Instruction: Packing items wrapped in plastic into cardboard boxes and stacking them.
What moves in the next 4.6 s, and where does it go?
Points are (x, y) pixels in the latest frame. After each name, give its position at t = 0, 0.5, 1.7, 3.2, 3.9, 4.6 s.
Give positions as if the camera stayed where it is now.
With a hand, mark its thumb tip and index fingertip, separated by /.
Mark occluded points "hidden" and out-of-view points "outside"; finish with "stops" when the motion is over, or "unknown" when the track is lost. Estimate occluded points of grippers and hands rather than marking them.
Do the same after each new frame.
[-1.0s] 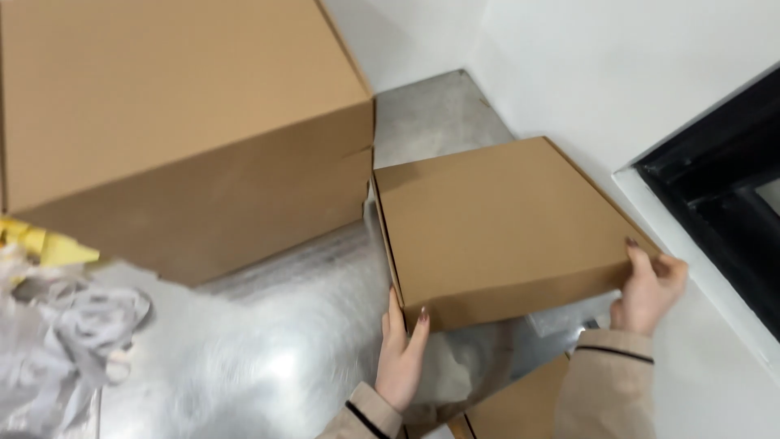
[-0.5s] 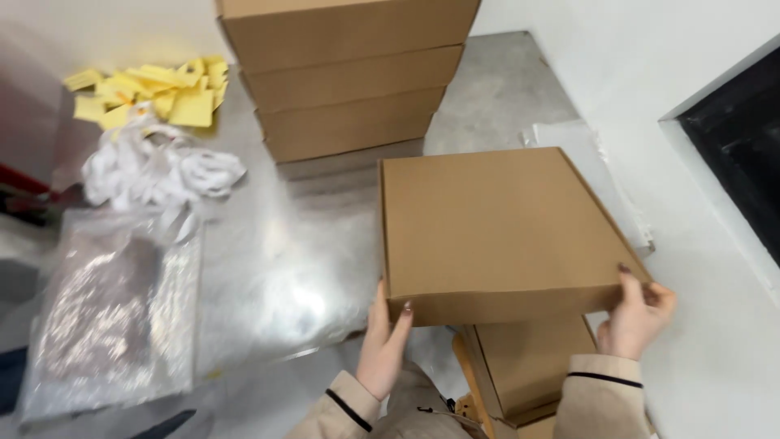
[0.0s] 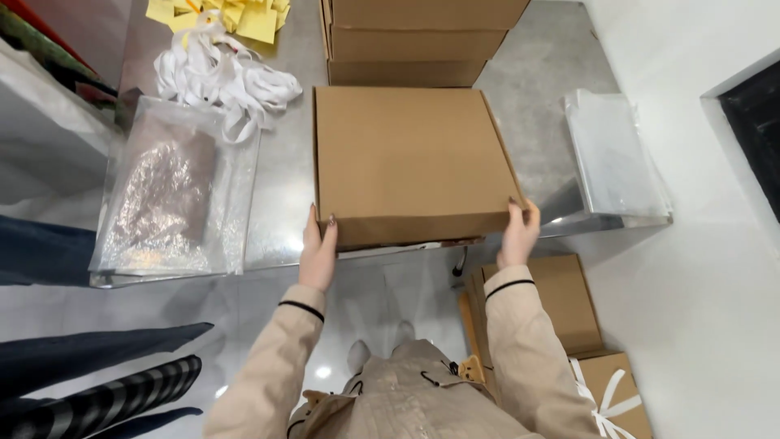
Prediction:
brown cardboard mailer box: (412, 165) (401, 166) (416, 195) (438, 129) (444, 109) (430, 105)
left hand: (335, 217)/(314, 205) (327, 221)/(311, 221) (339, 258)/(325, 289) (311, 10)/(296, 15) (368, 55)/(309, 16) (266, 192)/(249, 189)
right hand: (509, 198)/(521, 196) (481, 204)/(502, 211) (505, 244)/(519, 253) (568, 27)/(566, 47) (525, 48)/(571, 18) (465, 69)/(494, 29)

